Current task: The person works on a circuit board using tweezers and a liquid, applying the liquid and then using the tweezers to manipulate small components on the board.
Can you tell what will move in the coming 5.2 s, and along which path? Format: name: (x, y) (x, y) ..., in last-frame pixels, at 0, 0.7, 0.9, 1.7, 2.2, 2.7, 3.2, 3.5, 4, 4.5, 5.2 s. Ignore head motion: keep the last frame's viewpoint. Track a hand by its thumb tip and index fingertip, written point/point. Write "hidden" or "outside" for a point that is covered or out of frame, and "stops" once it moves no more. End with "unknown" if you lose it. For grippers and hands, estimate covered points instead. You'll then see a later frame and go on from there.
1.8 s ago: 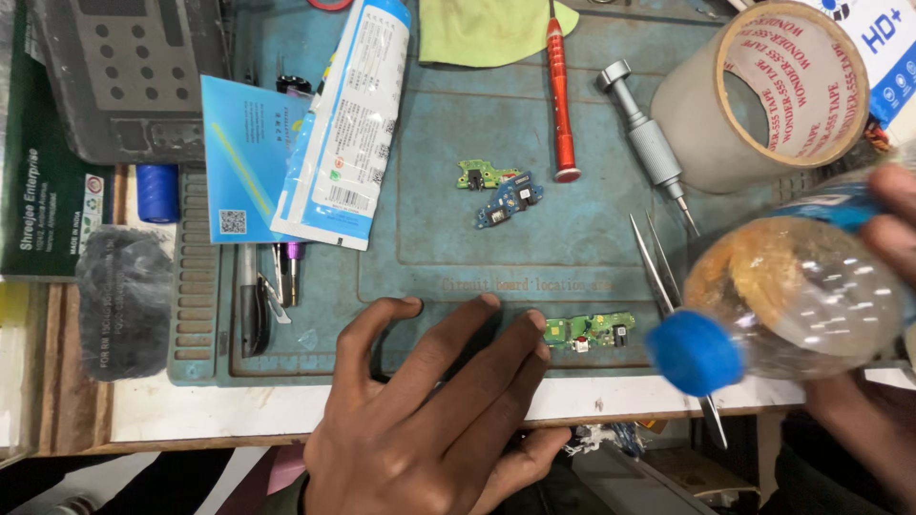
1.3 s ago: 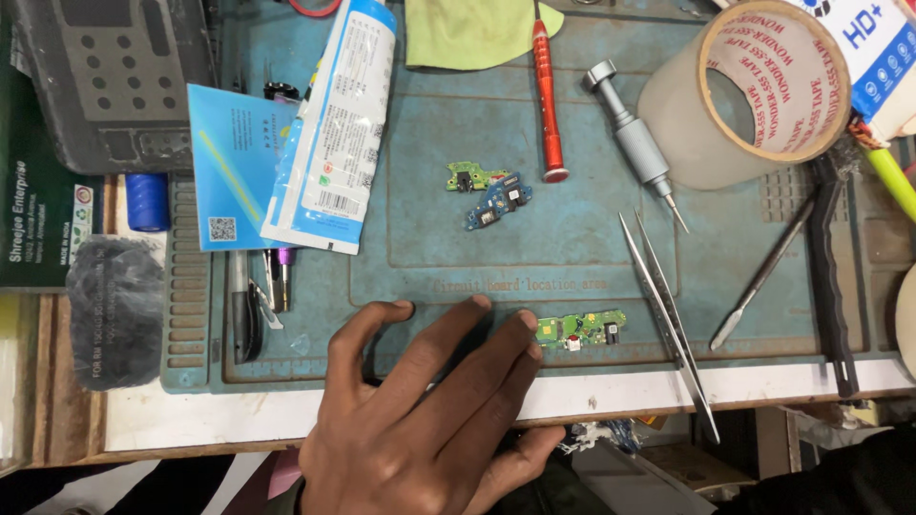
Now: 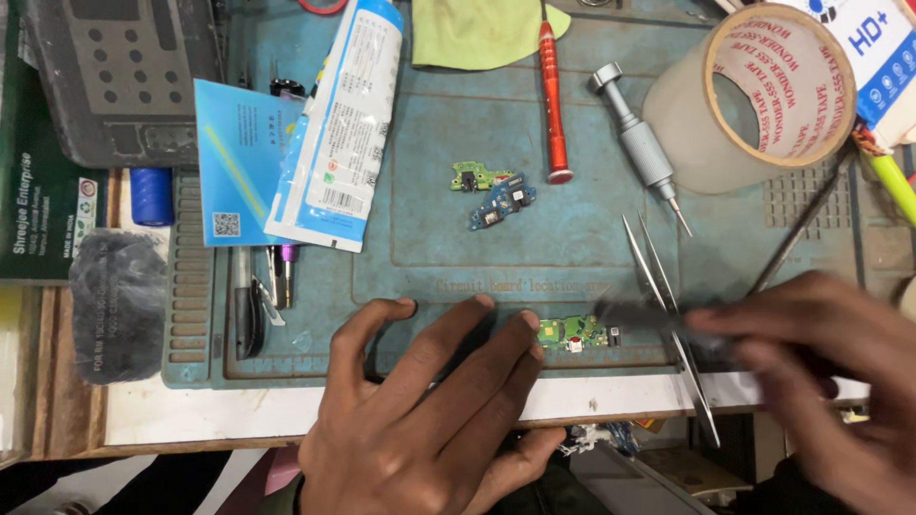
black cleaning brush: (708, 329) (665, 329) (664, 336) (654, 331) (655, 339) (693, 325) (804, 223) stops
silver metal tweezers: (671, 326) (671, 326) (671, 326) (671, 326) (671, 326) (671, 326) (667, 333) (789, 321) (759, 403) (765, 385) (747, 386)
right hand: (751, 342)/(739, 300) (672, 341)/(654, 305) (702, 354)/(659, 318) (681, 345)/(664, 305) (663, 357)/(664, 318) (682, 383)/(691, 353) (649, 326)/(661, 243) (794, 298)/(770, 288) (714, 380)/(764, 331) (702, 367)/(704, 345) (690, 370)/(691, 358)

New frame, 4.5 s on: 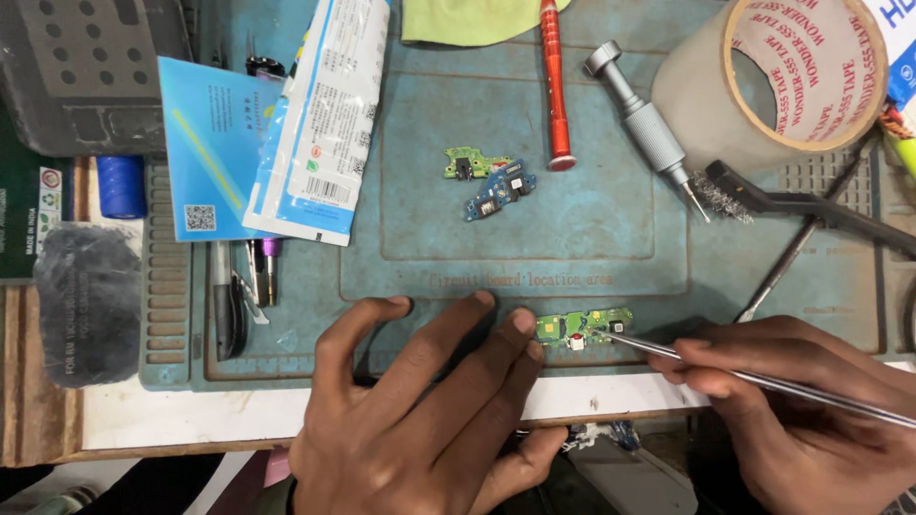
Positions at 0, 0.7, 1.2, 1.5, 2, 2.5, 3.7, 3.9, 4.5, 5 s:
silver metal tweezers: (766, 382) (748, 384) (747, 390) (748, 386) (745, 393) (744, 394) (736, 395) (736, 394) (735, 393) (742, 401)
right hand: (698, 360)/(702, 337) (686, 362)/(687, 350) (697, 373)/(690, 352) (700, 365)/(699, 346) (701, 369)/(695, 348) (697, 369)/(685, 347) (678, 351)/(682, 338) (683, 353)/(682, 340) (675, 358)/(675, 343) (696, 350)/(699, 346)

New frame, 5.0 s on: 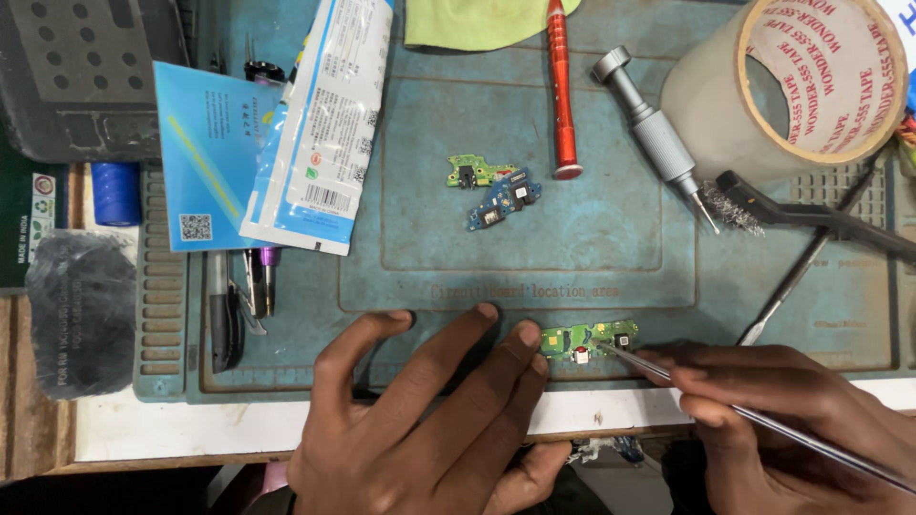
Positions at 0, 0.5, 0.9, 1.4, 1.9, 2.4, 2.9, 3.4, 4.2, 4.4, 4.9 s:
right hand: (709, 362)/(712, 358) (695, 370)/(701, 362) (696, 369)/(697, 368) (698, 371)/(692, 363) (692, 388)/(676, 369) (703, 382)/(691, 364) (692, 355)/(689, 351) (691, 362)/(682, 364) (697, 373)/(691, 376) stops

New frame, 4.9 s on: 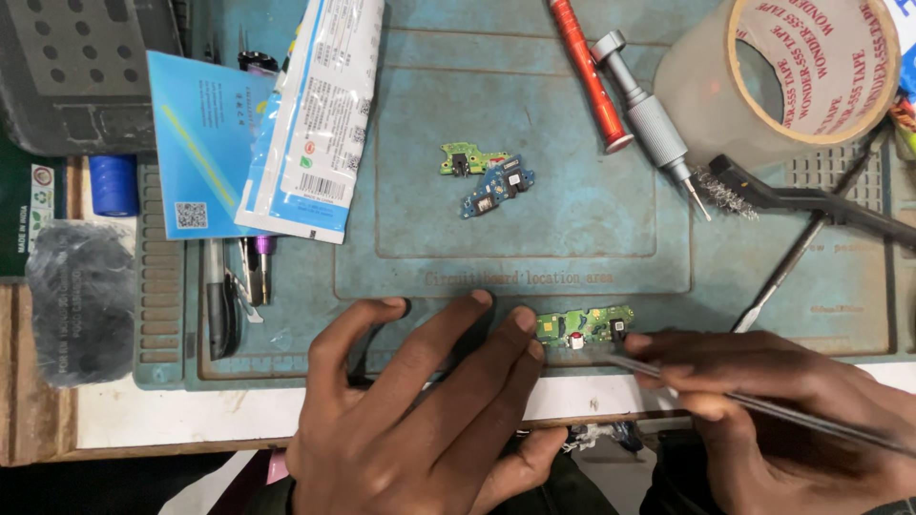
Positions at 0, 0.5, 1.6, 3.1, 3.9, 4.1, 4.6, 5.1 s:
silver metal tweezers: (767, 406) (765, 400) (762, 392) (722, 420) (637, 446) stops
left hand: (557, 416)/(526, 367) (557, 420)/(526, 367) (555, 410)/(538, 361) (553, 407)/(531, 363) stops
right hand: (695, 353)/(689, 359) (700, 350)/(697, 354) (701, 356)/(689, 358) (643, 378)/(651, 365) (593, 431)/(618, 413) (600, 442)/(618, 420) (609, 441)/(623, 415) (619, 444)/(624, 413)

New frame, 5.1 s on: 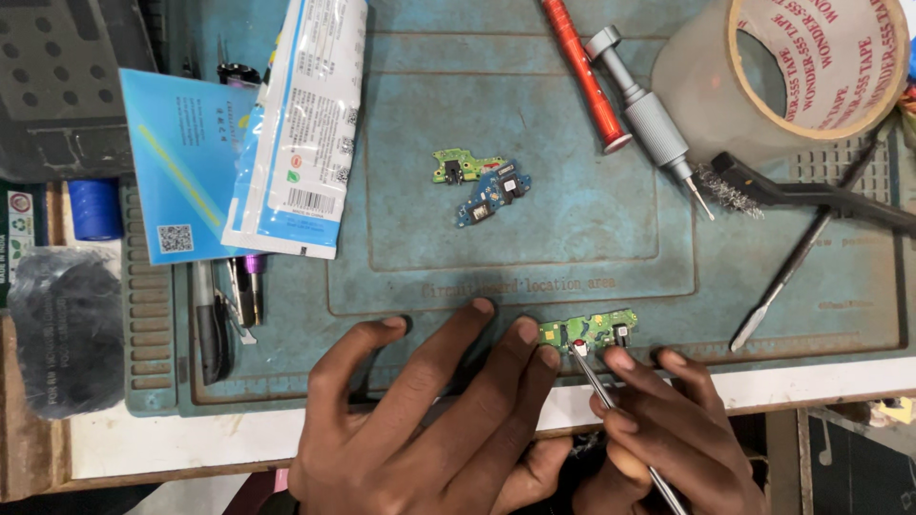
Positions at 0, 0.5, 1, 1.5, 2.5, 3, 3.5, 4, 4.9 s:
silver metal tweezers: (643, 454) (645, 455) (647, 450) (670, 440) (671, 439) (678, 441) (666, 445) (691, 454) (768, 386)
left hand: (556, 416)/(533, 370) (556, 416)/(538, 363) (563, 416)/(541, 360) (559, 416)/(542, 364) (557, 415)/(542, 363) (558, 419)/(540, 367) (562, 415)/(544, 370) (566, 427)/(542, 368) (562, 434)/(542, 372)
right hand: (625, 450)/(631, 418) (615, 441)/(616, 411) (609, 437)/(613, 408) (644, 427)/(639, 389) (620, 432)/(608, 391) (628, 412)/(638, 392) (618, 432)/(621, 393) (642, 406)/(670, 395) (688, 344)/(695, 340)

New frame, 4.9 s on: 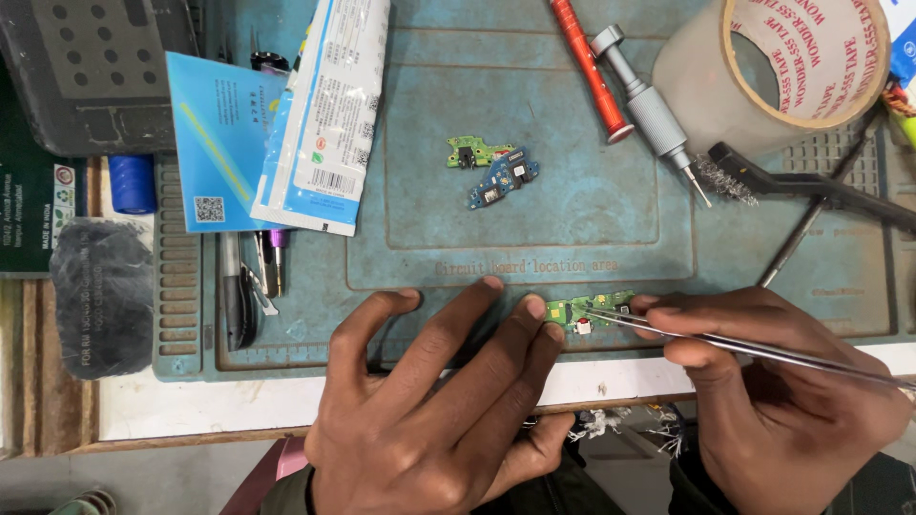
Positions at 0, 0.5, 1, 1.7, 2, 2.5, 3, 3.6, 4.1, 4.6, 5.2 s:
silver metal tweezers: (750, 349) (749, 346) (741, 352) (737, 350) (738, 347) (740, 348) (738, 346) (732, 350) stops
right hand: (678, 315)/(683, 311) (669, 316)/(673, 306) (677, 309)/(673, 318) (677, 316)/(671, 311) (677, 314)/(671, 312) (686, 319)/(672, 317) (668, 314)/(673, 307) (678, 311)/(667, 322) stops

